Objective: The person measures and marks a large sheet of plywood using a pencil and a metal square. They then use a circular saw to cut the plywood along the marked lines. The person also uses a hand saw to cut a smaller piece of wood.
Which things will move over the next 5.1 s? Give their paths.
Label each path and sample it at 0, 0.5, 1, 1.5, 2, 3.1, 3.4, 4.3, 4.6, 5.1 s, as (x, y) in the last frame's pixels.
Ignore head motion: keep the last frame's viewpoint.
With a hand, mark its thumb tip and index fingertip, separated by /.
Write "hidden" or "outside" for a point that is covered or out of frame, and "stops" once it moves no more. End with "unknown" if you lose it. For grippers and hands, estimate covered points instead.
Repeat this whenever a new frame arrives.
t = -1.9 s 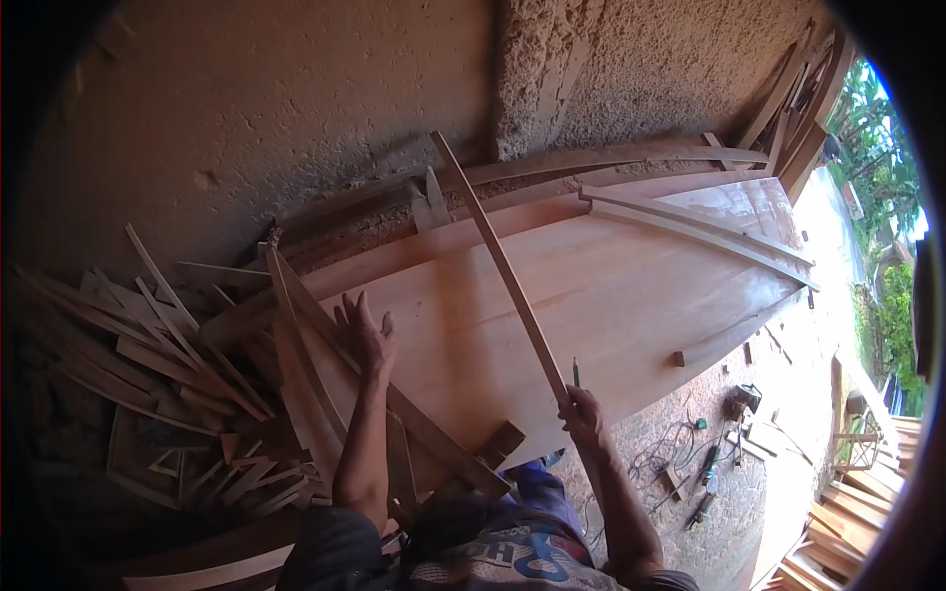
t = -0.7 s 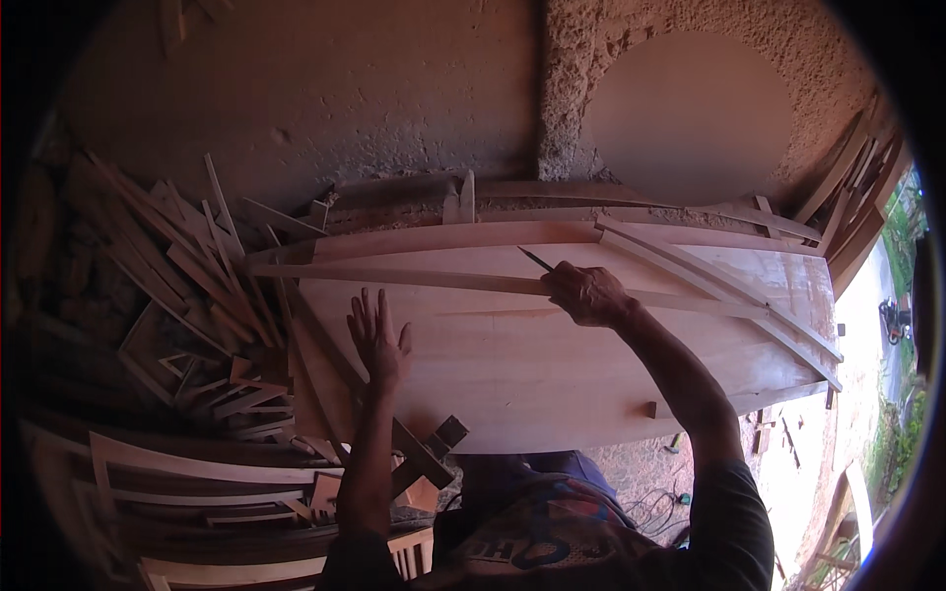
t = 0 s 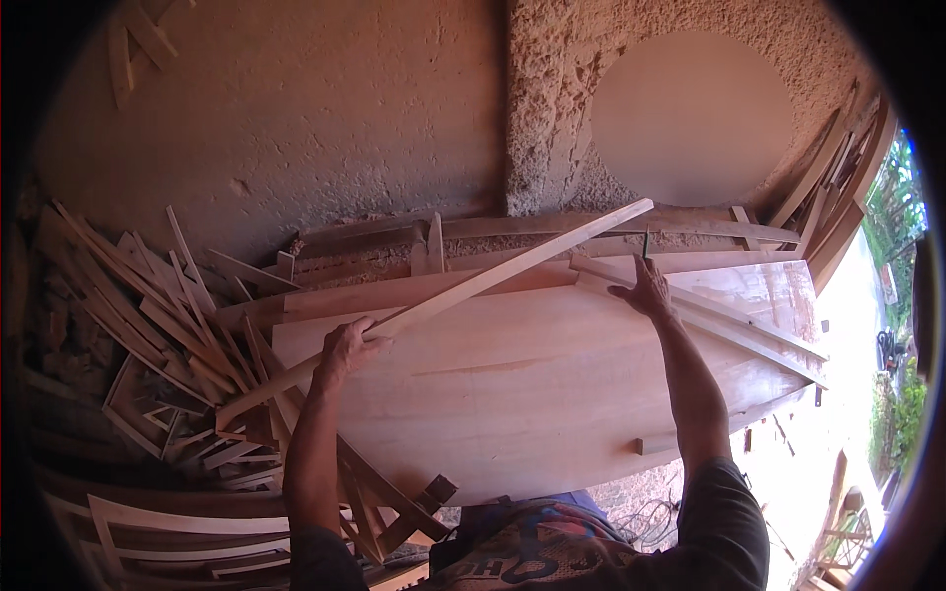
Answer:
long thin wooden strip: (440, 301) (434, 298) (463, 303) (448, 293) (463, 299) (465, 306) stops
green pencil: (646, 247) (614, 317) (505, 264) (511, 253) (509, 265) (500, 281) stops
wooden strip with knot hole: (709, 303) (692, 351) (683, 352) stops
plain wooden strip: (711, 322) (691, 363) (683, 361) stops
left hand: (391, 343)/(378, 328) (405, 315)/(395, 299) (433, 313)/(424, 300) (406, 305)/(409, 281) (401, 309)/(401, 290) (449, 316)/(450, 303) (450, 316)/(455, 300) (456, 303)/(455, 300) stops
right hand: (618, 284)/(635, 256) (610, 364)/(616, 335) (510, 304)/(507, 280) (506, 301)/(508, 280) (507, 307)/(509, 286) (508, 312)/(508, 295) stops

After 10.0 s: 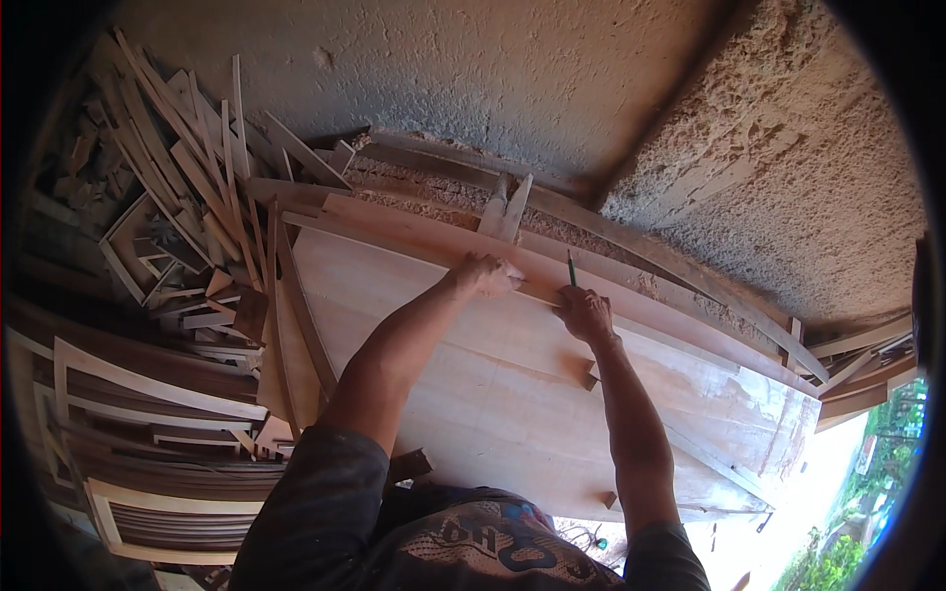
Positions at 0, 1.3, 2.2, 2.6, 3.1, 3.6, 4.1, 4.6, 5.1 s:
green pencil: (572, 270) (484, 333) (596, 289) (595, 289) (594, 287) (588, 286) (586, 285) (589, 287) (550, 320)
right hand: (555, 309)/(559, 295) (511, 347)/(506, 340) (597, 323)/(597, 313) (598, 324)/(596, 314) (599, 323)/(596, 314) (592, 321)/(592, 308) (595, 321)/(590, 308) (595, 322)/(591, 306) (550, 337)/(549, 326)

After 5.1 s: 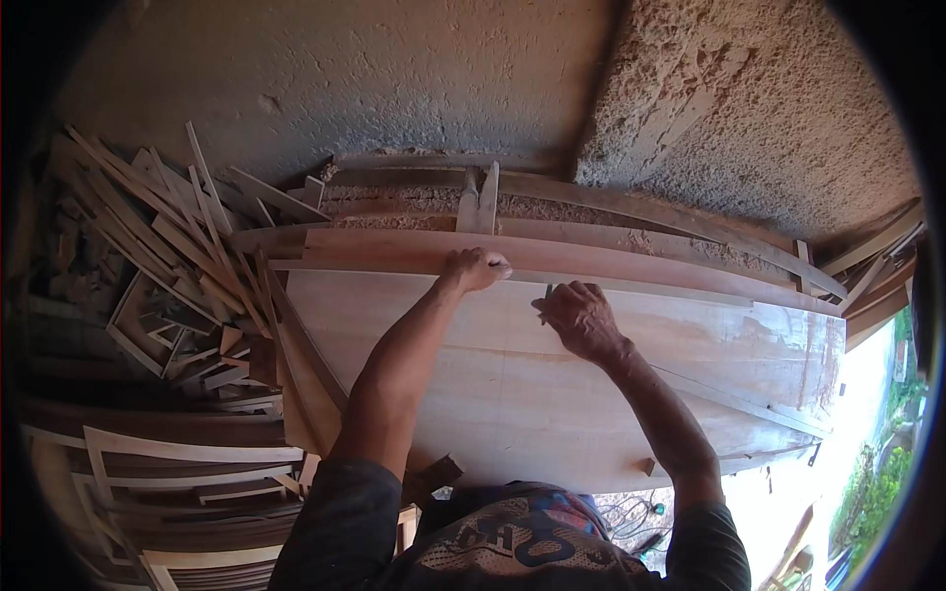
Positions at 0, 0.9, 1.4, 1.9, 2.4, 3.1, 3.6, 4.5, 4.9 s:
long thin wooden strip: (520, 276) (518, 276) (518, 277) (517, 276) (515, 274) (517, 364) (530, 454) (765, 513) (762, 579)
green pencil: (545, 301) (511, 304) (511, 296) (511, 285) (577, 287) (617, 377) (585, 459) (737, 552) hidden
left hand: (508, 272)/(503, 269) (513, 273)/(505, 268) (513, 274)/(505, 269) (511, 275)/(504, 272) (504, 280)/(506, 262) (486, 370)/(477, 331) (484, 438)/(479, 401) (604, 496)/(610, 465) (637, 478)/(642, 455)
right hand: (550, 317)/(546, 308) (514, 313)/(513, 303) (530, 310)/(520, 294) (524, 300)/(525, 296) (589, 316)/(572, 295) (601, 423)/(613, 410) (564, 493)/(573, 481) (706, 544)/(730, 546) (747, 562)/(753, 562)

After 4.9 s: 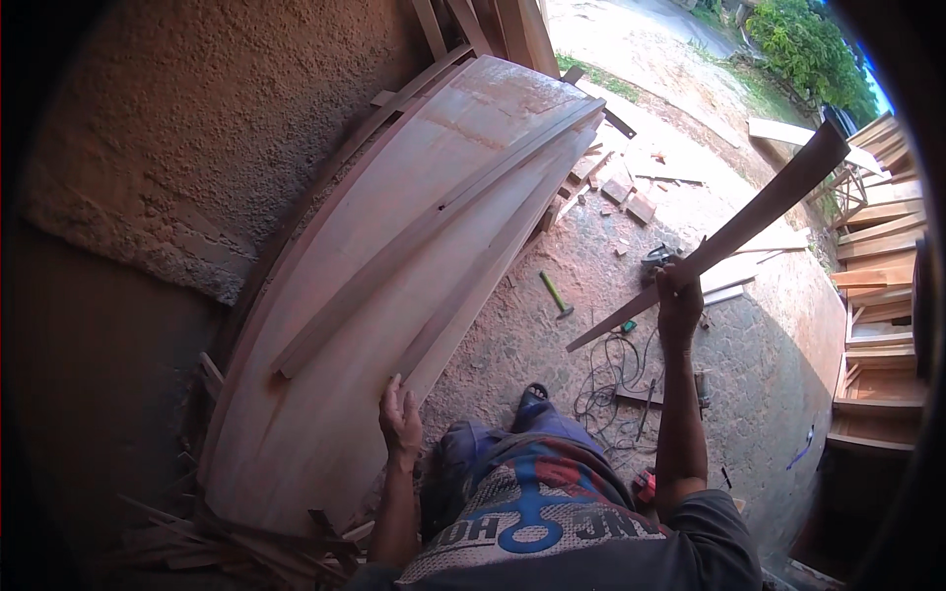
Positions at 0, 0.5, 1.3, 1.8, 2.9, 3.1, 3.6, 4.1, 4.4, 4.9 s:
long thin wooden strip: (707, 254) (688, 233) (680, 201) (599, 191) (507, 144) (516, 119) (533, 101) (645, 98) (724, 135) (692, 189)
green pencil: hidden hidden hidden hidden (516, 257) (518, 259) (490, 245) hidden hidden hidden
wooden strip with knot hole: (439, 207) (439, 207) (439, 207) (439, 207) (461, 211) (462, 228) (471, 216) (534, 205) (594, 248) (586, 279)
plain wooden strip: (448, 219) (448, 219) (448, 219) (448, 219) (471, 224) (473, 241) (480, 229) (534, 224) (588, 264) (577, 294)
plain wooden strip: (500, 251) (517, 225) (487, 205) (477, 195) (487, 203) (491, 217) (501, 199) (577, 183) (642, 220) (631, 249)
left hand: (410, 392)/(397, 376) (466, 319)/(446, 279) (418, 291)/(406, 272) (441, 303)/(425, 277) (421, 318)/(396, 256) (427, 331)/(404, 269) (418, 336)/(414, 278) (462, 332)/(462, 272) (583, 294)/(570, 266) (593, 317)/(571, 302)
right hand: (657, 276)/(666, 264) (657, 261)/(666, 248) (763, 99)/(758, 104) (671, 67)/(670, 82) (482, 262)/(496, 254) (475, 257)/(489, 257) (463, 236)/(460, 252) (533, 244)/(509, 244) (622, 251)/(601, 253) (595, 283)/(582, 289)

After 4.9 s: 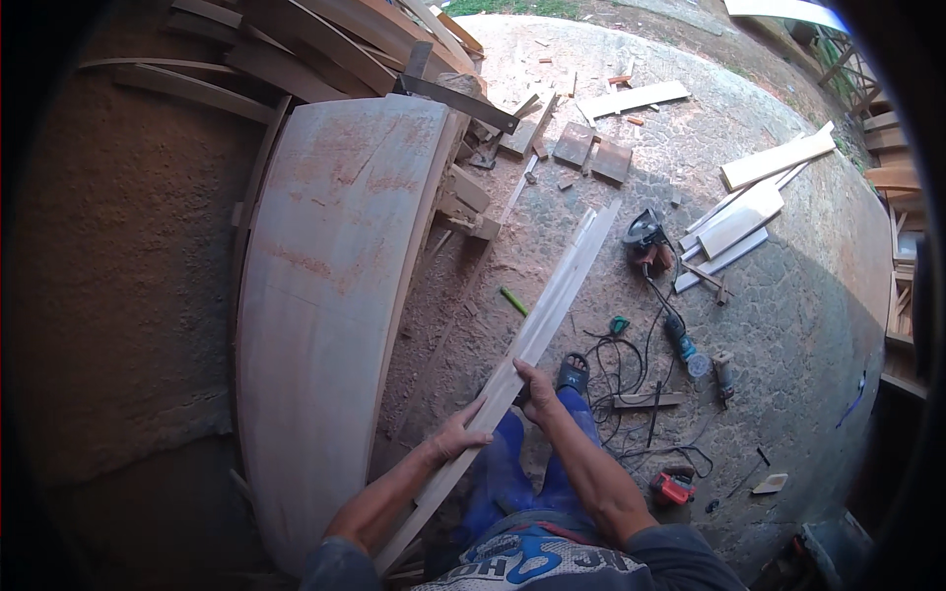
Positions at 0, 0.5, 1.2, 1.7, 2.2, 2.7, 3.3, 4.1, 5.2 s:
long thin wooden strip: (517, 375) (463, 337) (412, 318) (412, 318) (412, 318) hidden hidden hidden hidden
green pencil: hidden hidden (507, 337) (509, 80) (521, 49) (315, 271) (290, 253) (266, 278) (296, 285)
wooden strip with knot hole: (498, 366) (463, 347) (488, 273) (488, 273) hidden hidden hidden hidden hidden
plain wooden strip: (504, 369) (470, 348) hidden hidden hidden hidden hidden hidden hidden
plain wooden strip: (510, 372) (470, 346) (446, 303) (446, 303) hidden hidden hidden hidden hidden
metal try square: (451, 99) (451, 99) (451, 99) (444, 86) (438, 18) (263, 299) (287, 306) (290, 303) (291, 325)
left hand: (490, 440)/(484, 397) (463, 436)/(447, 395) (457, 415)/(431, 388) (360, 357)/(329, 346) (367, 348)/(339, 340) (264, 316)/(234, 322) (260, 307)/(247, 298) (264, 305)/(250, 295) (262, 323)/(250, 319)
right hand: (516, 361)/(509, 362) (475, 373)/(483, 364) (490, 340)/(510, 325) (504, 124)/(499, 79) (486, 77)/(500, 59) (316, 318)/(314, 285) (295, 265)/(288, 244) (276, 282)/(266, 276) (305, 293)/(292, 277)

